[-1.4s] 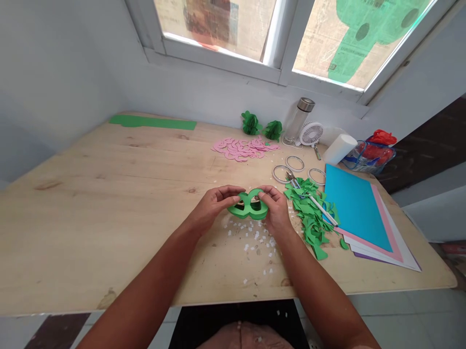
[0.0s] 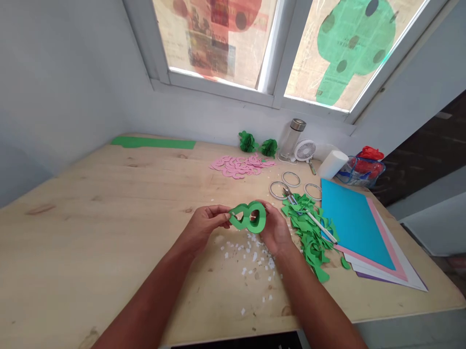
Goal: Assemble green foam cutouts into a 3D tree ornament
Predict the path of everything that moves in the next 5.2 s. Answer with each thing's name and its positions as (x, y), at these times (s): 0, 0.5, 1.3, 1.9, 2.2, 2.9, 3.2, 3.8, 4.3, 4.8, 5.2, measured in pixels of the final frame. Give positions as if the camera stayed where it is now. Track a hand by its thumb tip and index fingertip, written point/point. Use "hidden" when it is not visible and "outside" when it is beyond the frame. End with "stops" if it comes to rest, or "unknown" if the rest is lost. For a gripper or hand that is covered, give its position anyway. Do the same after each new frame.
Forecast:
green layered foam tree ornament: (248, 217) (250, 205) (253, 207) (253, 208) (253, 207) (252, 206) (252, 207) (247, 209) (237, 207) stops
left hand: (234, 216)/(237, 215) (240, 217)/(243, 212) (243, 221)/(248, 216) (244, 222)/(248, 217) (243, 222)/(248, 218) (241, 220)/(247, 215) (242, 221)/(246, 217) (238, 215)/(239, 212) (222, 209)/(221, 207) stops
right hand: (267, 204)/(259, 203) (245, 221)/(241, 220) (248, 220)/(245, 223) (250, 220)/(246, 223) (248, 220)/(245, 224) (248, 219)/(245, 221) (249, 218)/(247, 221) (259, 216)/(256, 216) (267, 208)/(263, 212) (262, 213)/(259, 209) (253, 214)/(253, 208)

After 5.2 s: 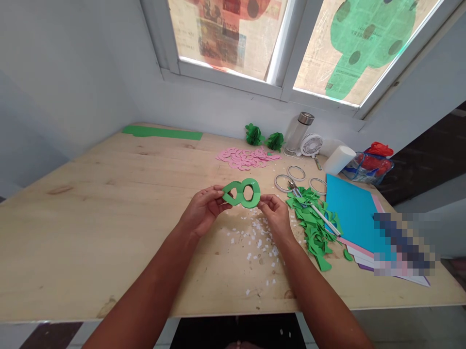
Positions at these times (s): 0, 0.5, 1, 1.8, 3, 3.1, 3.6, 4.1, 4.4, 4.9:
green layered foam tree ornament: (242, 193) (246, 197) (245, 201) (248, 200) (245, 202) (245, 202) (246, 203) (247, 203) (247, 205) (245, 211)
left hand: (226, 194)/(227, 191) (231, 197)/(231, 195) (232, 196)/(234, 192) (236, 203)/(241, 187) (233, 194)/(236, 189) (234, 194)/(235, 189) (234, 195)/(236, 189) (235, 197)/(236, 190) (236, 199)/(239, 191) (238, 206)/(240, 199)
right hand: (259, 203)/(258, 198) (248, 212)/(260, 182) (251, 209)/(257, 190) (255, 205)/(262, 190) (264, 206)/(260, 189) (263, 206)/(259, 189) (265, 203)/(259, 189) (263, 204)/(259, 190) (261, 203)/(257, 192) (258, 204)/(253, 195)

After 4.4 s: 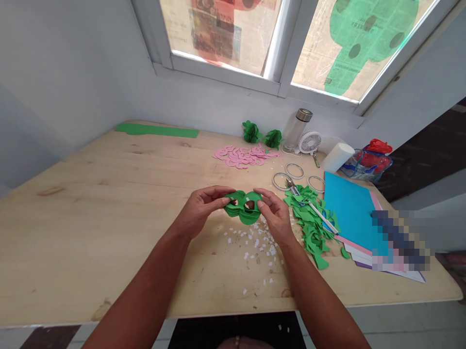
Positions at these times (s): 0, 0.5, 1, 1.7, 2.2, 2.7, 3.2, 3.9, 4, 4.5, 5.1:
left hand: (232, 200)/(235, 191) (235, 207)/(237, 199) (237, 211)/(240, 202) (239, 212)/(242, 209) (241, 210)/(245, 204) (239, 211)/(241, 211) (240, 209)/(239, 211) (243, 210)/(245, 207) (244, 211)/(245, 207) (243, 207)/(245, 205) (246, 207)/(244, 203)
right hand: (258, 203)/(254, 192) (254, 204)/(250, 195) (248, 212)/(246, 196) (248, 210)/(244, 203) (252, 207)/(247, 206) (248, 210)/(244, 208) (252, 205)/(252, 195) (250, 207)/(249, 211) (250, 207)/(249, 211) (256, 206)/(255, 211) (267, 198)/(262, 201)

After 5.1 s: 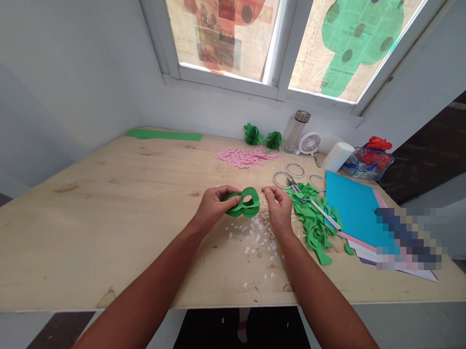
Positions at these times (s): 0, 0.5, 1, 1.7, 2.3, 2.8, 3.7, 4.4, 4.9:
green layered foam tree ornament: (243, 203) (243, 203) (243, 206) (250, 204) (246, 198) (249, 199) (253, 196) stops
right hand: (266, 191)/(262, 194) (263, 192)/(263, 190) (251, 198)/(251, 187) (257, 194)/(256, 189) (267, 193)/(261, 191) (248, 202)/(246, 204) (251, 200)/(249, 206) stops

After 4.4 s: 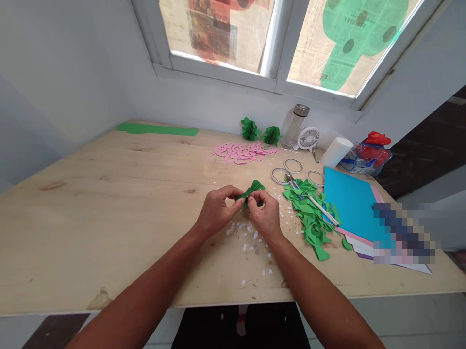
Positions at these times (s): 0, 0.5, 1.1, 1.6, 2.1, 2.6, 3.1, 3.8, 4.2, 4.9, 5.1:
left hand: (242, 200)/(245, 200) (244, 200)/(246, 200) (241, 198)/(244, 198) (242, 199)/(246, 198) (239, 195)/(240, 195) (236, 192)/(236, 194) (238, 193)/(236, 194) (238, 193)/(236, 194) (238, 193)/(235, 194) (234, 191)/(233, 192) (233, 190)/(231, 191)
right hand: (251, 199)/(247, 203) (251, 198)/(249, 204) (249, 198)/(248, 202) (249, 197)/(248, 202) (257, 195)/(255, 198) (273, 187)/(270, 185) (257, 192)/(255, 191) (257, 192)/(254, 191) (256, 193)/(255, 193) (269, 184)/(265, 186) (265, 185)/(265, 191)

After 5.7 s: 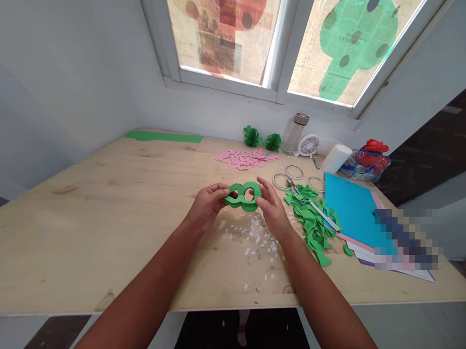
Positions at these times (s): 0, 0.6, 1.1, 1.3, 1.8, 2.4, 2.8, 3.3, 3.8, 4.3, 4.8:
left hand: (233, 191)/(231, 192) (233, 192)/(231, 192) (236, 193)/(233, 193) (236, 193)/(233, 193) (235, 193)/(233, 193) (235, 192)/(233, 193) (236, 192)/(233, 193) (233, 191)/(230, 191) (237, 192)/(235, 192) (241, 199)/(243, 185) (239, 195)/(240, 188)
right hand: (259, 198)/(257, 179) (258, 204)/(256, 178) (259, 201)/(255, 182) (258, 201)/(255, 182) (261, 199)/(255, 183) (259, 204)/(254, 184) (257, 201)/(254, 184) (251, 206)/(253, 184) (253, 200)/(254, 184) (261, 195)/(259, 184) (261, 197)/(258, 185)

